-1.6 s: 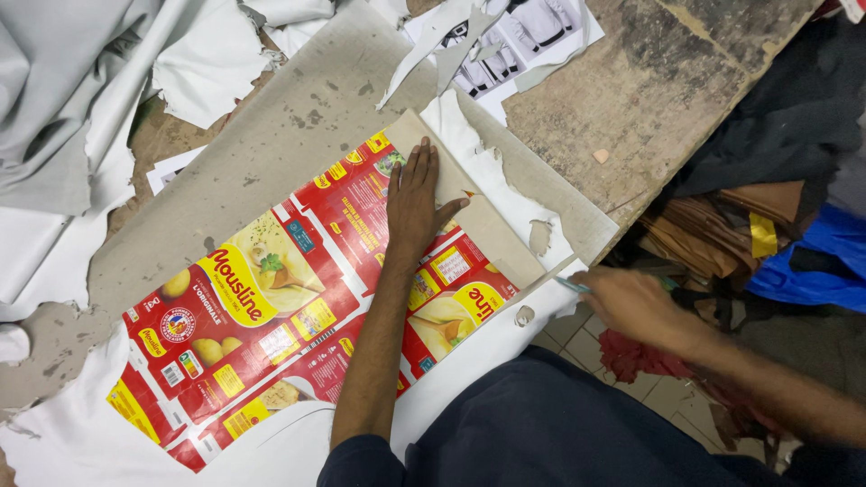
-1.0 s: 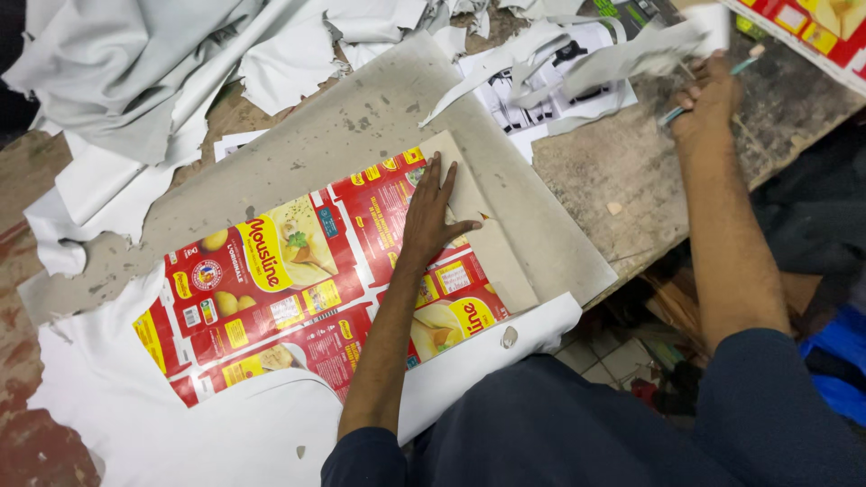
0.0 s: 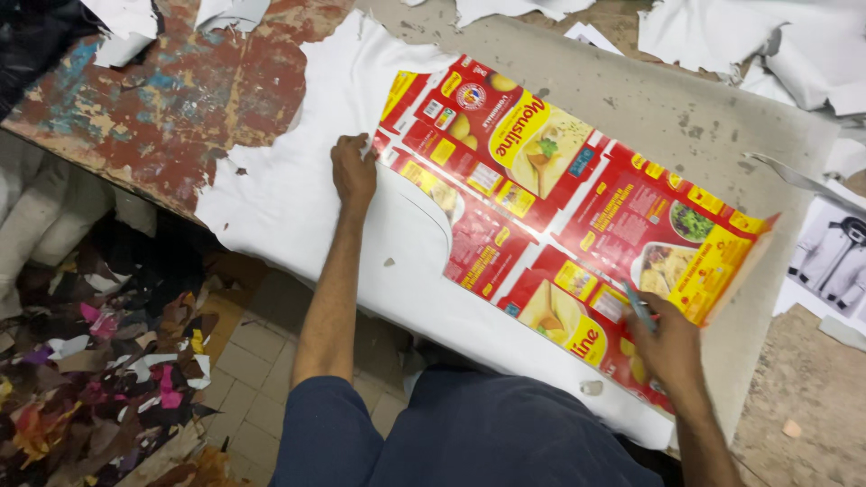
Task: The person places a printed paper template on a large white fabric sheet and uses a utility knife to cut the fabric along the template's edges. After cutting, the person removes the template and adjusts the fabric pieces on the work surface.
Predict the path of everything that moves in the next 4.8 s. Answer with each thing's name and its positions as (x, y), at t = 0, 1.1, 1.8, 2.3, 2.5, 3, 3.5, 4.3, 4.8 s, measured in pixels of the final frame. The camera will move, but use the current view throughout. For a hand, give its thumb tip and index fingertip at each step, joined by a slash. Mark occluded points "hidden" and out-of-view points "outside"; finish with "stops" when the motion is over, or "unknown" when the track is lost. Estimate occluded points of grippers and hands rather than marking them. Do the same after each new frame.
red and yellow printed paper template: (562, 223) (509, 192) (525, 201) (525, 205) (522, 200) (500, 183) (491, 182) (490, 181) (483, 172)
teal utility knife: (641, 311) (701, 341) (749, 363) (749, 365) (740, 359) (536, 244) (499, 210) (499, 211) (560, 137)
thin white marking pen: (365, 149) (346, 134) stops
left hand: (373, 151)/(367, 136) (359, 129)/(352, 132) (359, 131)/(354, 137) (361, 134)/(355, 139) stops
right hand: (628, 308)/(640, 294) (689, 341)/(735, 342) (735, 355)/(746, 363) (733, 357)/(745, 372) (725, 355)/(737, 368) (544, 255)/(554, 238) (503, 220)/(515, 201) (502, 219)/(516, 204) (424, 135)/(460, 96)

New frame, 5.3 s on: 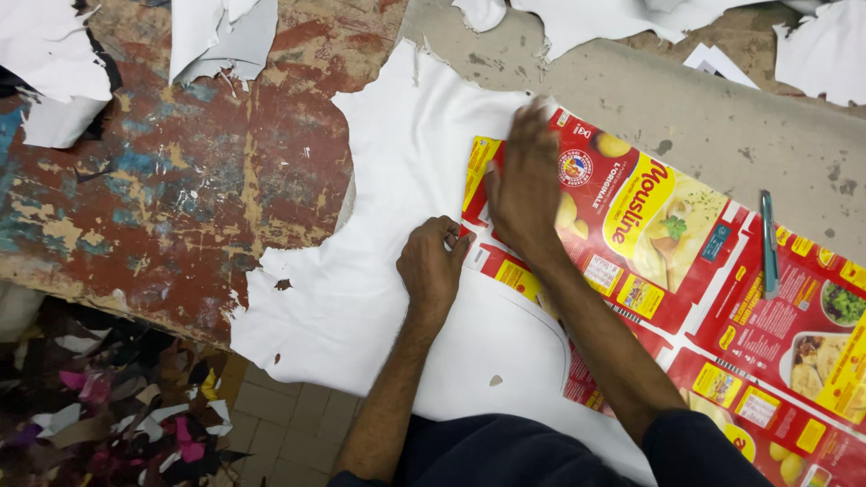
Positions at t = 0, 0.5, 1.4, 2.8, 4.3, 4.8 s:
red and yellow printed paper template: (683, 304) (708, 311) (790, 277) (739, 261) stops
teal utility knife: (769, 243) (769, 243) (769, 243) (506, 213) (484, 268) (486, 314)
thin white marking pen: (449, 242) hidden hidden (470, 106) hidden (468, 102)
left hand: (469, 240)/(453, 240) (550, 274)/(545, 263) (517, 185)/(519, 162) (493, 97)/(482, 97) unknown
right hand: (485, 179)/(517, 131) (526, 329)/(554, 272) (664, 218)/(665, 178) (505, 201)/(523, 174) (485, 268)/(496, 245) (485, 318)/(492, 294)

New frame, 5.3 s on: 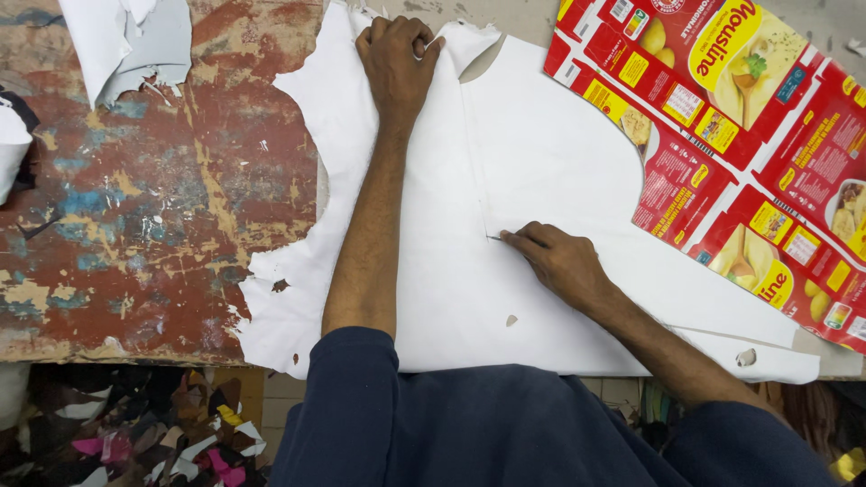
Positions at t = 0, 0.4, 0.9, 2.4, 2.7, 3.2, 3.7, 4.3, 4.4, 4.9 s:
red and yellow printed paper template: (731, 149) (731, 149) (731, 149) outside outside stops
teal utility knife: (506, 239) (504, 242) (529, 235) outside outside outside outside stops
large white sheet with ragged edges and holes: (440, 284) (440, 284) (440, 284) (440, 284) (440, 284) (440, 284) (440, 284) (460, 248) (454, 250) (477, 275)
white cut garment panel: (575, 183) (575, 183) (575, 183) (575, 183) (637, 186) (738, 194) outside outside stops
thin white marking pen: (426, 47) (426, 45) hidden hidden hidden (527, 86) stops
left hand: (440, 40)/(429, 43) (440, 36)/(428, 40) (438, 39)/(426, 27) (518, 50)/(513, 50) (705, 74)/(696, 49) outside outside (378, 226)/(323, 218) (369, 225)/(315, 209) (388, 294)/(342, 289)
right hand: (523, 251)/(506, 234) (528, 253)/(507, 233) (554, 250)/(541, 229) outside outside outside outside (804, 333)/(803, 275) (798, 333)/(798, 287) (808, 354)/(794, 339)

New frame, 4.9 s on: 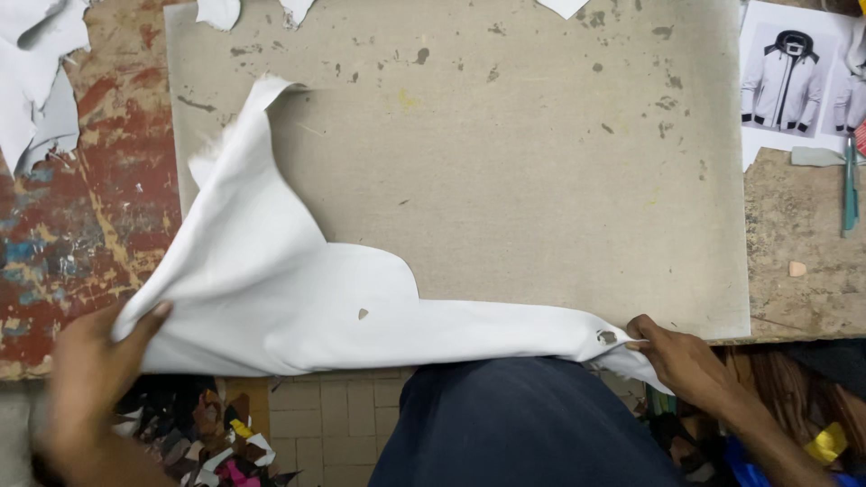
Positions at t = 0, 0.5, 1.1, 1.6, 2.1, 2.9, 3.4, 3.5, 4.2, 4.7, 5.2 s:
large white sheet with ragged edges and holes: (298, 291) (450, 170) (419, 168) (416, 182) (437, 211) (421, 214) (428, 226) (426, 224) (436, 226) (431, 228) (423, 229)
left hand: (165, 312)/(140, 312) (330, 89)/(302, 43) (194, 221)/(136, 208) (99, 280)/(108, 284) (121, 292)/(122, 304) (151, 361)/(148, 360) (164, 367)/(139, 373) (169, 369)/(146, 373) (151, 385)/(146, 390) (602, 227)/(572, 184) (557, 284)/(560, 234)
right hand: (642, 346)/(635, 332) (757, 272)/(746, 265) (656, 310)/(668, 306) (646, 319)/(658, 319) (654, 417)/(670, 415) (662, 164)/(682, 155) (718, 198)/(716, 181) (705, 207)/(702, 185) (711, 228)/(713, 201) (726, 232)/(730, 196) (603, 259)/(597, 229)

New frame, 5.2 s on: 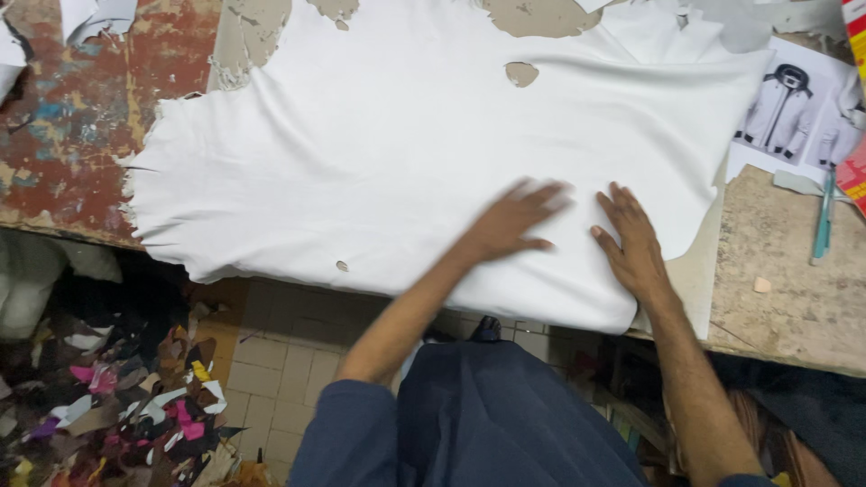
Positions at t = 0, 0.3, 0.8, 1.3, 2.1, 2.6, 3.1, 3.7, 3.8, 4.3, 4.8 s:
large white sheet with ragged edges and holes: (433, 162) (446, 169) (444, 171) (445, 157) (448, 180) (429, 153) (431, 161) stops
left hand: (548, 250)/(562, 202) (243, 144)/(208, 125) (215, 127)/(187, 113) (203, 114)/(190, 119) (210, 120)/(198, 114) (369, 59)/(363, 8) (368, 51)/(344, 15) (472, 146)/(466, 91) (497, 163)/(508, 106) (518, 151)/(549, 65) (492, 193)/(511, 121)
right hand: (596, 228)/(598, 199) (597, 224)/(618, 184) (381, 199)/(404, 145) (342, 287)/(299, 249) (317, 79)/(314, 32) (452, 167)/(469, 121) (532, 216)/(583, 170) (525, 170)/(528, 133) (526, 162)/(533, 123) (526, 167)/(528, 127) (499, 239)/(523, 196)

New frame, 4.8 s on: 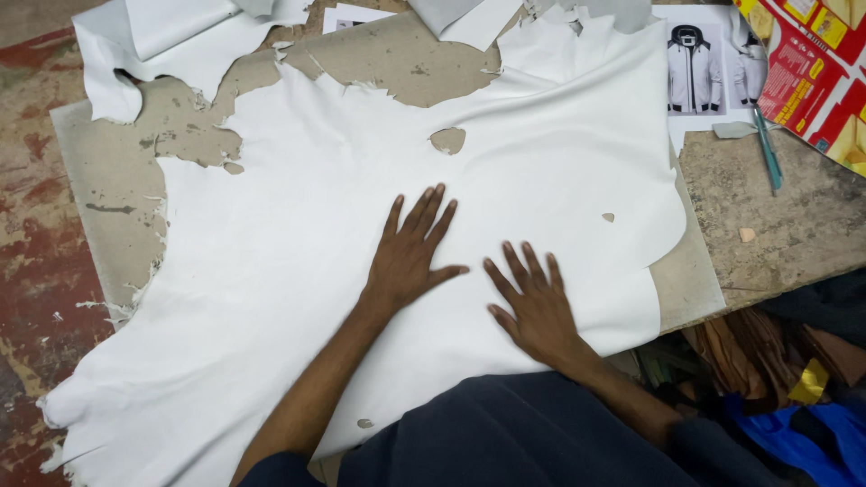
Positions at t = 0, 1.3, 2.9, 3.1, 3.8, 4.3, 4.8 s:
large white sheet with ragged edges and holes: (379, 257) (381, 259) (365, 244) (365, 261) (407, 363) (402, 366) (368, 282)
white cut garment panel: (467, 19) (467, 19) (586, 43) (578, 112) stops
left hand: (471, 276)/(453, 203) (159, 406)/(85, 415) (409, 423)/(391, 406) (425, 474)/(405, 451) outside outside outside
right hand: (491, 306)/(493, 259) (618, 276)/(633, 244) (775, 65)/(804, 34) (737, 243)/(777, 238) (653, 426)/(639, 409) (647, 420)/(633, 413) (654, 423)/(657, 400)

